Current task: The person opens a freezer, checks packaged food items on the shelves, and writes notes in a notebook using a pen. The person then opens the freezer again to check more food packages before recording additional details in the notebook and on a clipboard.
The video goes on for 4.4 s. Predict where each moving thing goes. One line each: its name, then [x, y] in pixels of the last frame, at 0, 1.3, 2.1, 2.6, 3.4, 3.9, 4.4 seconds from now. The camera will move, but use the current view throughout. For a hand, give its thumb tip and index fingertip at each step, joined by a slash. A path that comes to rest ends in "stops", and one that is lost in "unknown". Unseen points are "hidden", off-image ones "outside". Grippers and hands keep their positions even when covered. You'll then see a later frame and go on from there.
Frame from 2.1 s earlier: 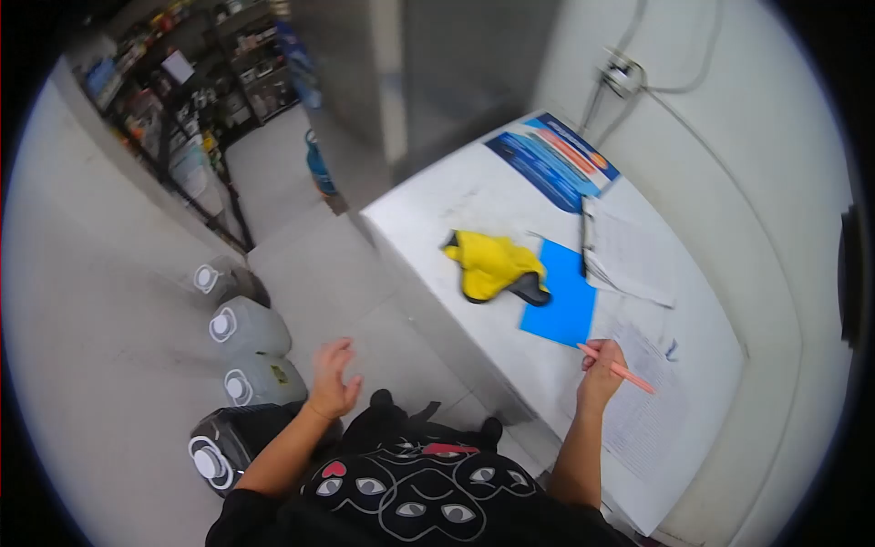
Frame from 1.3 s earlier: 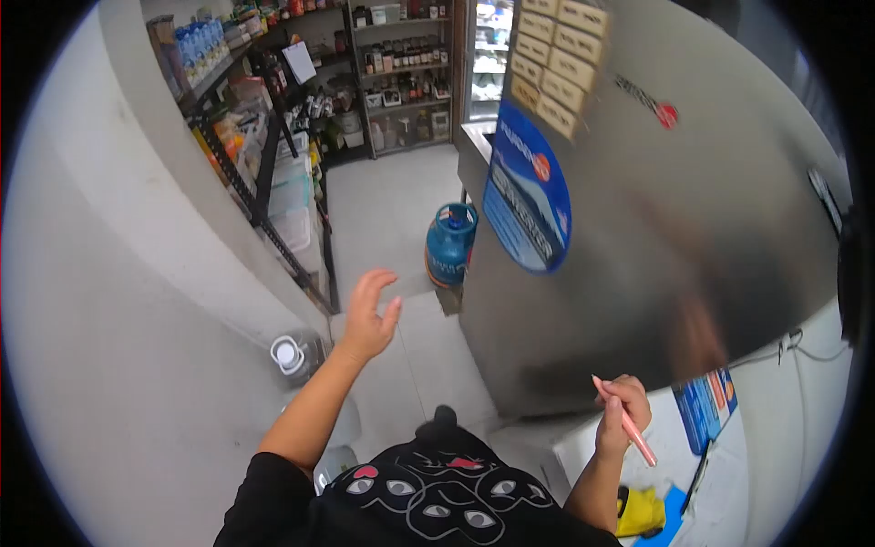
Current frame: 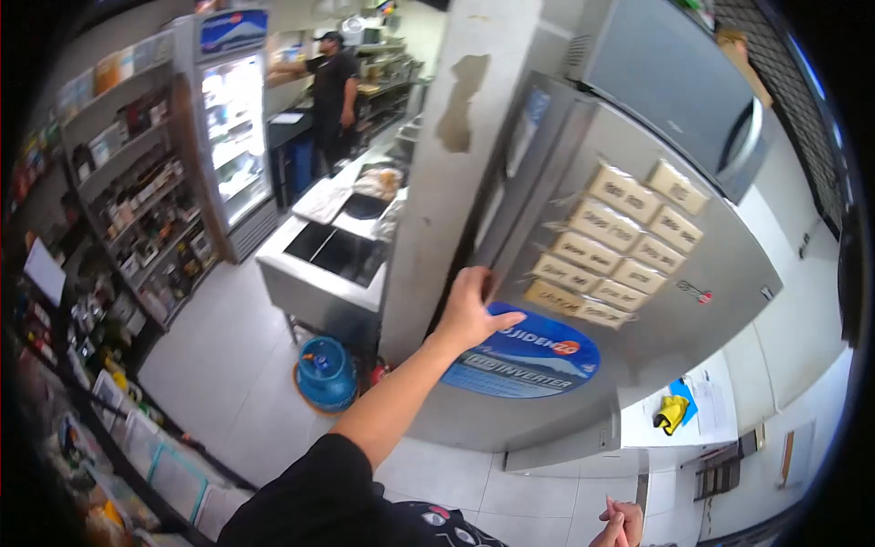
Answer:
pink pen: [615, 522] outside outside outside outside outside [615, 462]
stainless steel freezer door: [602, 280] [709, 469] [714, 470] [722, 463] [730, 455] [739, 451] [739, 451]
white tray of plastic-covered food: hidden [655, 302] [655, 302] [653, 287] [652, 364] [599, 395] [591, 423]
left hand: [520, 318]/[489, 274] [573, 493]/[570, 485] [596, 340]/[591, 330] [623, 271]/[619, 274] [575, 380]/[579, 354] [511, 436]/[515, 402] [488, 458]/[499, 423]
right hand: [622, 512]/[615, 509] outside outside stops

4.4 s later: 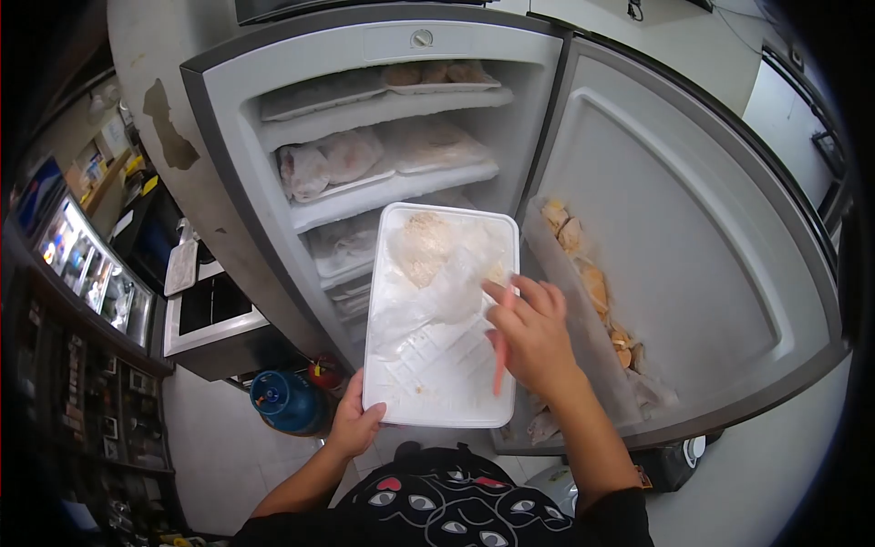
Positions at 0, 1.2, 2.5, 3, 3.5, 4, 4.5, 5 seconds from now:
pink pen: [502, 342] [476, 420] [708, 463] [701, 471] [695, 476] [676, 495] [641, 515] [614, 522]
stainless steel freezer door: [670, 253] [670, 253] [766, 340] [765, 344] [754, 362] [746, 382] [724, 393] [696, 396]
white tray of plastic-covered food: [442, 315] [445, 311] [563, 270] [549, 268] [541, 292] [511, 277] [473, 292] [448, 287]
left hand: [382, 406]/[373, 364] [385, 391]/[376, 355] [438, 314]/[422, 274] [425, 313]/[408, 275] [412, 342]/[395, 302] [386, 322]/[373, 283] [349, 333]/[343, 294] [330, 335]/[327, 294]
right hand: [498, 331]/[500, 321] [465, 413]/[471, 401] [711, 440]/[726, 438] [703, 448]/[720, 446] [693, 453]/[712, 454] [673, 473]/[696, 472] [629, 491]/[664, 492] [592, 502]/[634, 497]

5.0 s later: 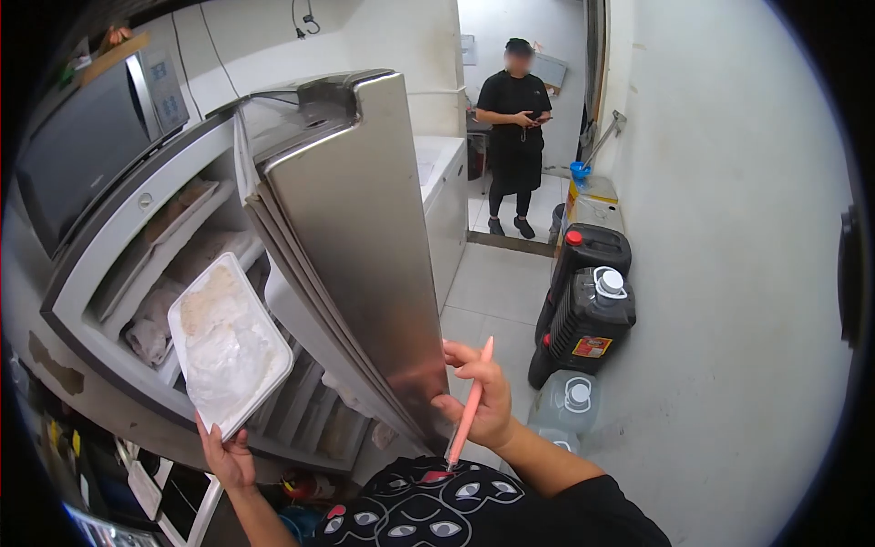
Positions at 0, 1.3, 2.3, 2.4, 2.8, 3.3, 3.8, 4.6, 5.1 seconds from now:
pink pen: [470, 403] [474, 396] [481, 392] [480, 390] [483, 388] [483, 388] [486, 388] [486, 388] [485, 399]
stainless steel freezer door: [362, 273] [374, 270] [367, 264] [368, 261] [374, 252] [376, 252] [367, 254] [370, 256] [387, 236]
white tray of plastic-covered food: [228, 343] [229, 343] [222, 312] [223, 313] [227, 313] [229, 313] [224, 309] [223, 318] [244, 331]
left hand: [213, 427]/[199, 406] [211, 420]/[199, 400] [202, 382]/[195, 365] [203, 382]/[196, 364] [207, 382]/[199, 365] [207, 384]/[198, 367] [206, 381]/[197, 362] [201, 396]/[195, 377] [223, 403]/[214, 381]
right hand: [431, 403]/[458, 373] [443, 395]/[462, 365] [447, 390]/[467, 360] [448, 390]/[466, 361] [452, 387]/[465, 359] [453, 387]/[467, 359] [451, 385]/[468, 357] [451, 387]/[466, 360] [455, 383]/[474, 364]

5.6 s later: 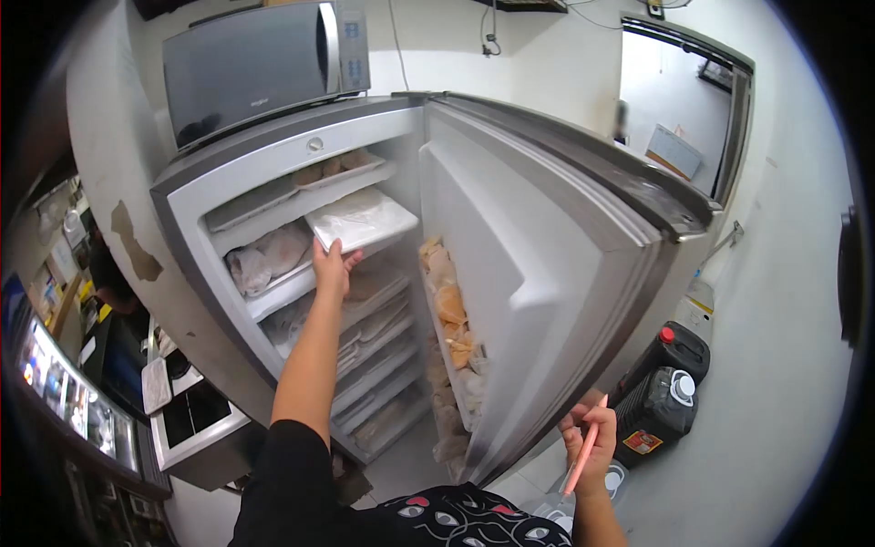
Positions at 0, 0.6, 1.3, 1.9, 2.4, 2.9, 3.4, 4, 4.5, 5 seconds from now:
pink pen: [585, 447] [535, 482] [565, 446] [618, 385] [631, 332] [650, 250] [652, 239] [635, 212] [618, 198] [607, 198]
yellow cloth with black trim: hidden [506, 252] [506, 252] [506, 252] [512, 248] [639, 236] [643, 231] [625, 208] [608, 201] [598, 205]
stainless steel freezer door: [547, 280] [420, 283] [299, 280] [299, 280] [299, 280] hidden hidden hidden hidden hidden
left hand: [337, 239]/[332, 230] [327, 295]/[321, 290] [390, 490]/[386, 490] [516, 282]/[522, 264] [511, 258]/[510, 254] [638, 244]/[642, 232] [642, 235]/[643, 230] [626, 208]/[625, 204] [610, 200]/[606, 196] [602, 206]/[598, 200]
right hand: [561, 431]/[583, 420] [505, 492]/[515, 468] [551, 445]/[556, 440] [607, 376]/[613, 373] [623, 324]/[629, 323] [639, 245]/[642, 245] [645, 235]/[649, 234] [630, 211]/[633, 207] [612, 201]/[612, 196] [604, 203]/[601, 199]

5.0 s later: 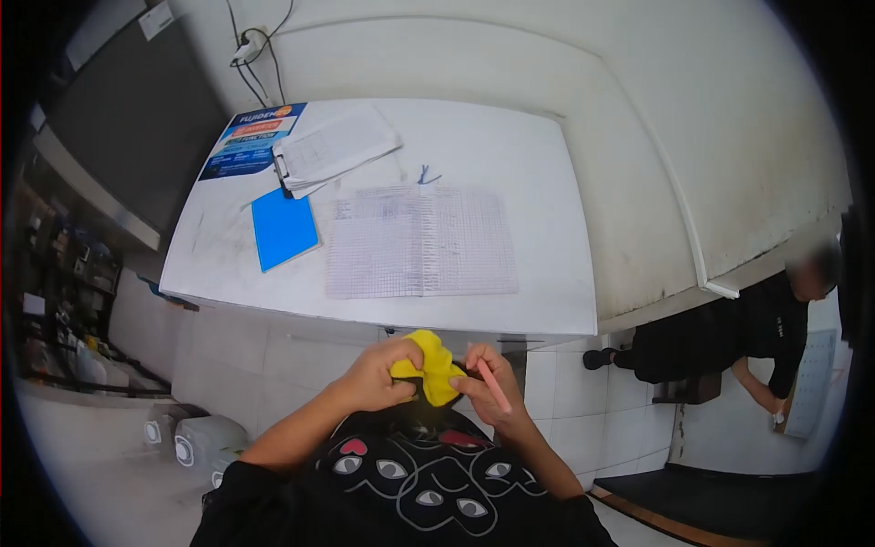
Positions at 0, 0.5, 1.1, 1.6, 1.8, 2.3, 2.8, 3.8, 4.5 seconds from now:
pink pen: [492, 386] [392, 379] [531, 306] [486, 310] [478, 304] [419, 289] [412, 269] [410, 200] [403, 192]
yellow cloth with black trim: [429, 366] [365, 343] [260, 259] [269, 262] [268, 264] [220, 257] stops
left hand: [410, 382]/[416, 363] [352, 361]/[349, 344] [269, 281]/[263, 262] [286, 284]/[280, 264] [273, 285]/[267, 264] [270, 248]/[261, 226] [335, 254]/[335, 232] [352, 242]/[356, 234] [355, 244]/[357, 233]
right hand: [452, 383]/[469, 369] [382, 359]/[393, 357] [510, 279]/[517, 275] [475, 302]/[497, 293] [470, 298]/[493, 288] [421, 277]/[427, 268] [411, 254]/[416, 233] [393, 188]/[386, 196] [383, 187]/[386, 192]

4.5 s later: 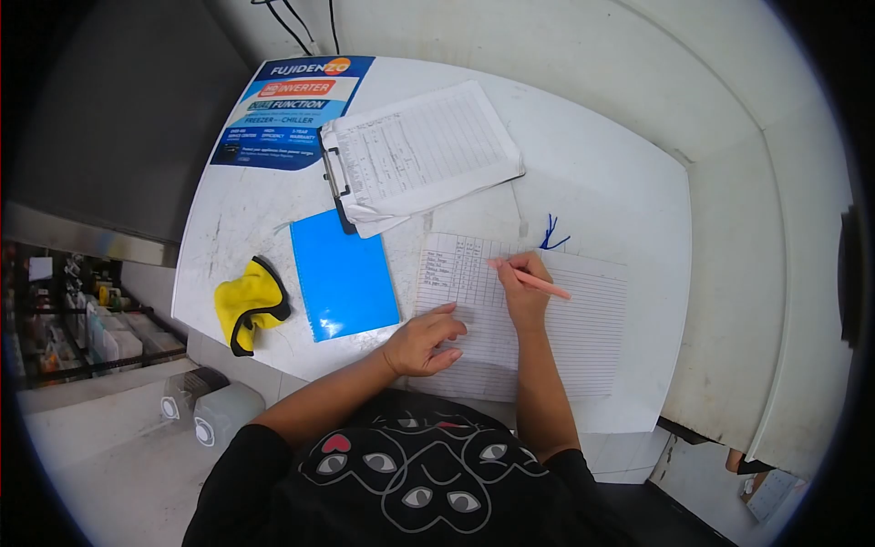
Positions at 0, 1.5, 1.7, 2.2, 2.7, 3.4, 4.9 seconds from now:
pink pen: [532, 280] hidden [526, 277] [530, 315] [533, 310] [260, 360] [56, 359]
stainless steel freezer door: hidden hidden hidden hidden hidden [85, 291] [80, 167]
left hand: [459, 353]/[462, 335] [458, 351]/[461, 333] [458, 350]/[460, 333] [459, 349]/[462, 335] [405, 403]/[403, 394] [207, 489]/[207, 486] [51, 226]/[56, 202]

